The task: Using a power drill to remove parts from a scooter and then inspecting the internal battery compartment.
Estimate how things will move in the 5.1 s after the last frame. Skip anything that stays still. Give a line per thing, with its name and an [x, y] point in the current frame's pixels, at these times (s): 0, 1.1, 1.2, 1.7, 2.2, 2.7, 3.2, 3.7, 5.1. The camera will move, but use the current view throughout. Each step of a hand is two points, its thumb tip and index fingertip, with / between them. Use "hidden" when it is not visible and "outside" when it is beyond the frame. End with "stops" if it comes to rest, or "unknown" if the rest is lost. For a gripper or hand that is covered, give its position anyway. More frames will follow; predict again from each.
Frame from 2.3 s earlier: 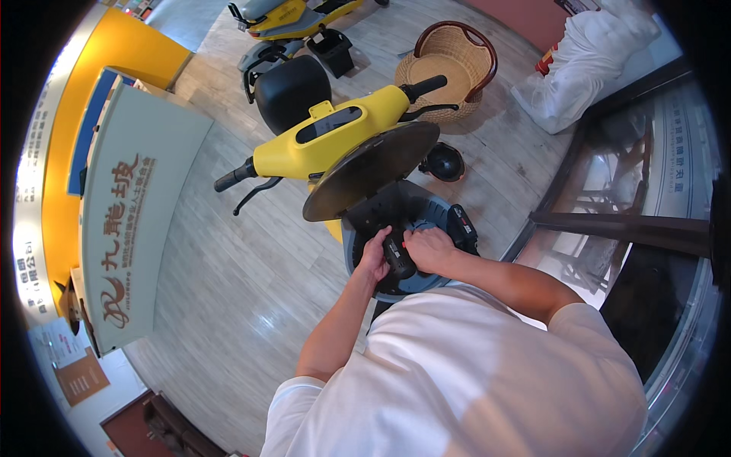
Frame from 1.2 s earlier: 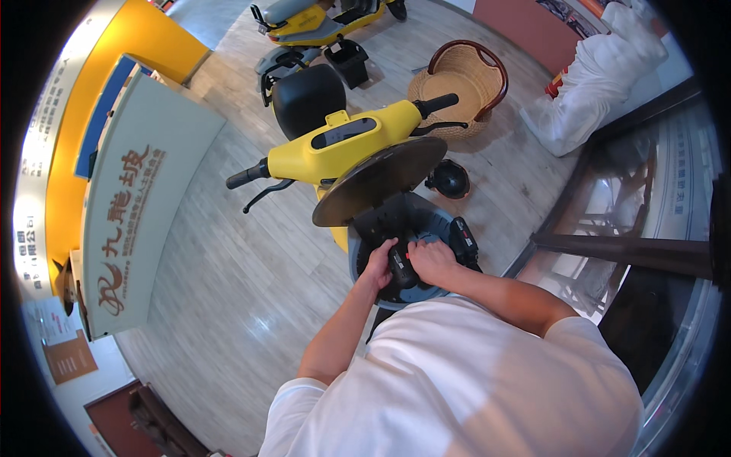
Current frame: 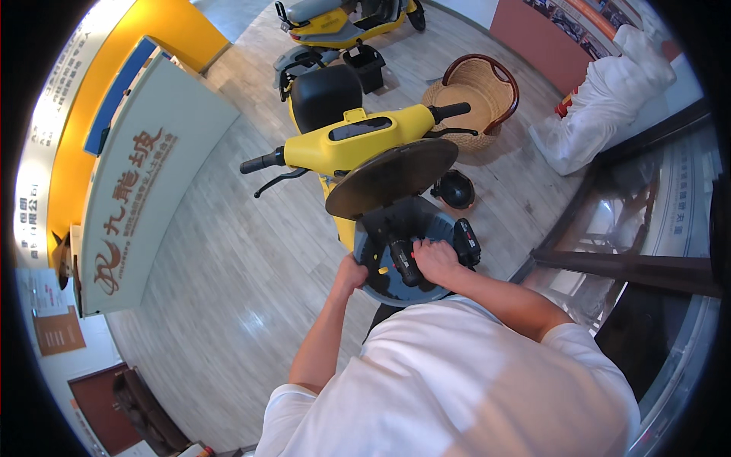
black and red cordless drill: [427, 254] [430, 252] [430, 250] [430, 250] [430, 251] [430, 250] [430, 249] [431, 248] [414, 225]
right hand: [423, 256]/[424, 249] [426, 253]/[425, 247] [427, 252]/[426, 246] [427, 252]/[426, 245] [429, 254]/[426, 246] [428, 253]/[426, 245] [429, 252]/[428, 245] [428, 250]/[427, 244] [432, 241]/[422, 242]

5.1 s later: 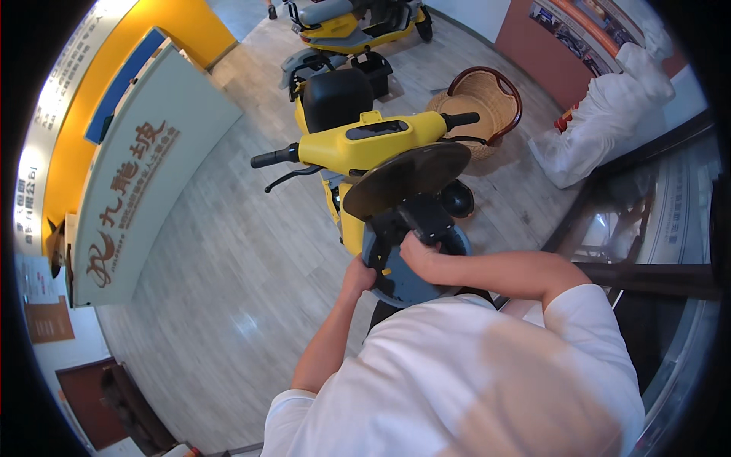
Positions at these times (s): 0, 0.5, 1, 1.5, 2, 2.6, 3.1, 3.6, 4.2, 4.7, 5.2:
black and red cordless drill: [420, 228] [425, 230] [431, 226] [429, 231] [438, 236] [438, 238] [444, 233] [446, 237] [451, 247] [448, 253] [442, 253]
left hand: [370, 269]/[370, 258] [370, 265]/[361, 252] [395, 219]/[405, 223] [400, 220]/[408, 224] [401, 224]/[409, 227] [400, 225]/[408, 227] [401, 224]/[409, 226] [419, 229]/[424, 236] [426, 234]/[417, 247] [429, 239]/[416, 247] [411, 229]/[407, 238]
right hand: [438, 244]/[428, 246] [434, 248]/[427, 249] [427, 255]/[423, 248] [430, 255]/[424, 251] [429, 258]/[429, 251] [429, 260]/[428, 249] [433, 253]/[431, 241] [437, 248]/[435, 239] [452, 254]/[441, 238] [449, 260]/[438, 242] [448, 262]/[438, 247]

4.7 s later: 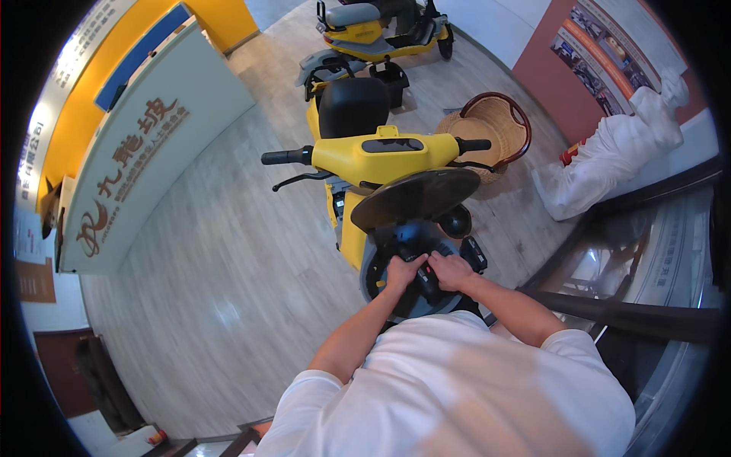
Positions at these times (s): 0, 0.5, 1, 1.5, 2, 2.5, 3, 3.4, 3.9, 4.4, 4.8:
black and red cordless drill: [443, 272] [437, 271] [442, 282] [490, 270] [479, 301] [475, 296] [465, 292] [463, 298] [460, 290] [446, 276] [440, 274]
left hand: [426, 256]/[412, 262] [410, 244]/[404, 252] [400, 252]/[405, 253] [406, 268]/[409, 264] [414, 268]/[413, 267] [406, 266]/[406, 265] [403, 248]/[403, 245] [395, 241]/[395, 242] stops
right hand: [443, 279]/[434, 260] [441, 281]/[434, 265] [451, 292]/[442, 276] [494, 276]/[492, 261] [482, 308]/[481, 292] [482, 303]/[477, 286] [473, 300]/[467, 281] [471, 306]/[464, 291] [468, 298]/[458, 282] [456, 286]/[446, 265] [450, 281]/[439, 263]

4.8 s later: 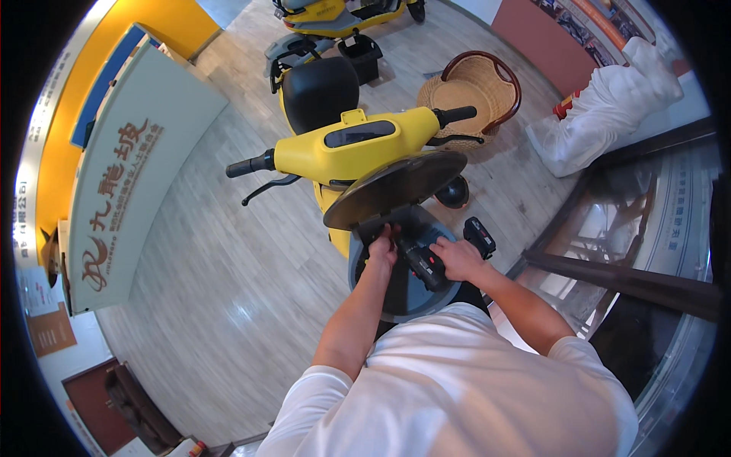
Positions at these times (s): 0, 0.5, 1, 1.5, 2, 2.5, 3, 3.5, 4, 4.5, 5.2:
left hand: [385, 224]/[387, 222] [389, 225]/[392, 223] [391, 225]/[392, 222] [391, 225]/[392, 223] [389, 225]/[391, 224] [389, 225]/[392, 223] [391, 224]/[392, 222] [389, 222]/[390, 222] [388, 221]/[392, 222] [391, 224]/[393, 223] [402, 227]/[408, 233]

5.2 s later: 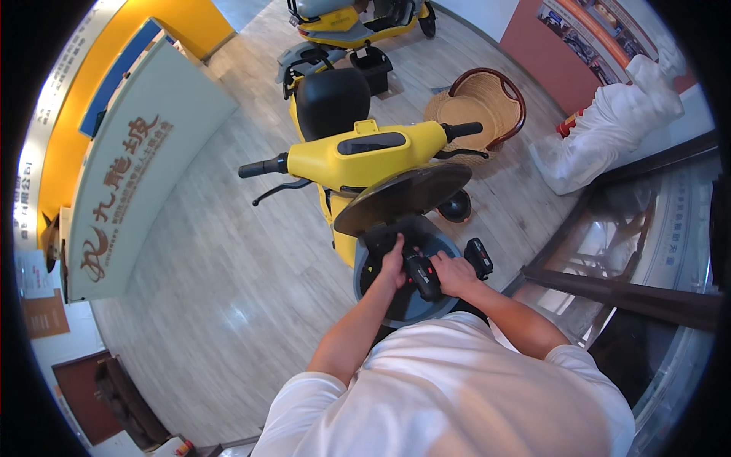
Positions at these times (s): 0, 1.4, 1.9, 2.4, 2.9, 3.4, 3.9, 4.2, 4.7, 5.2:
black and red cordless drill: [440, 271] [441, 272] [441, 272] [441, 272] [441, 270] [437, 266] [439, 262] [435, 267] [443, 263] [480, 268]
left hand: [403, 238]/[408, 243] [420, 247]/[418, 252] [421, 246]/[417, 251] [419, 245]/[416, 249] [419, 244]/[417, 249] [413, 247]/[414, 249] [397, 234]/[402, 235] [394, 234]/[401, 237] [399, 241]/[407, 244] [396, 259]/[394, 257]
right hand: [443, 281]/[436, 263] [440, 280]/[434, 264] [440, 279]/[434, 265] [440, 278]/[434, 264] [440, 274]/[435, 261] [431, 268]/[429, 258] [436, 265]/[435, 257] [429, 269]/[428, 259] [444, 268]/[439, 258] [485, 277]/[478, 261]

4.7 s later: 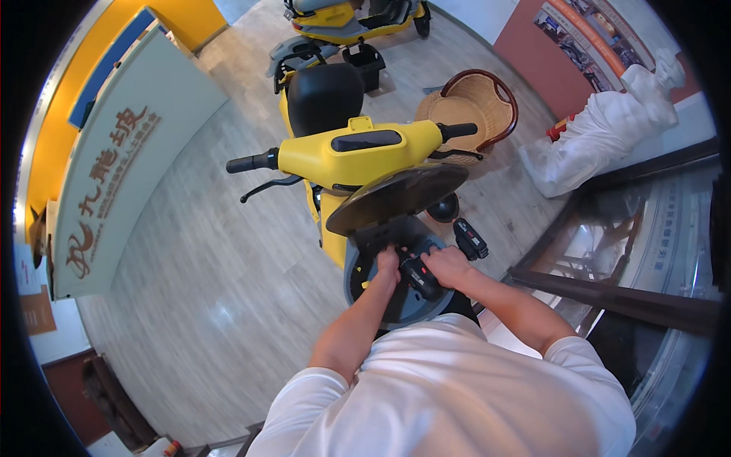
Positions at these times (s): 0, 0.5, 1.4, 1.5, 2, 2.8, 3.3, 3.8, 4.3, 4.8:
black and red cordless drill: [435, 264] [473, 270] [466, 283] [464, 278] [449, 279] [460, 255] [451, 251] stops
left hand: [391, 241]/[398, 244] [387, 259]/[385, 256] [381, 259]/[379, 257] [383, 268]/[382, 264] [385, 275]/[388, 272] [352, 280]/[344, 280] [355, 291]/[355, 283] stops
right hand: [436, 269]/[431, 259] [477, 279]/[471, 263] [469, 290]/[464, 274] [467, 285]/[463, 269] [454, 286]/[445, 269] [452, 269]/[461, 256] [446, 267]/[454, 252] [445, 262]/[455, 253] stops

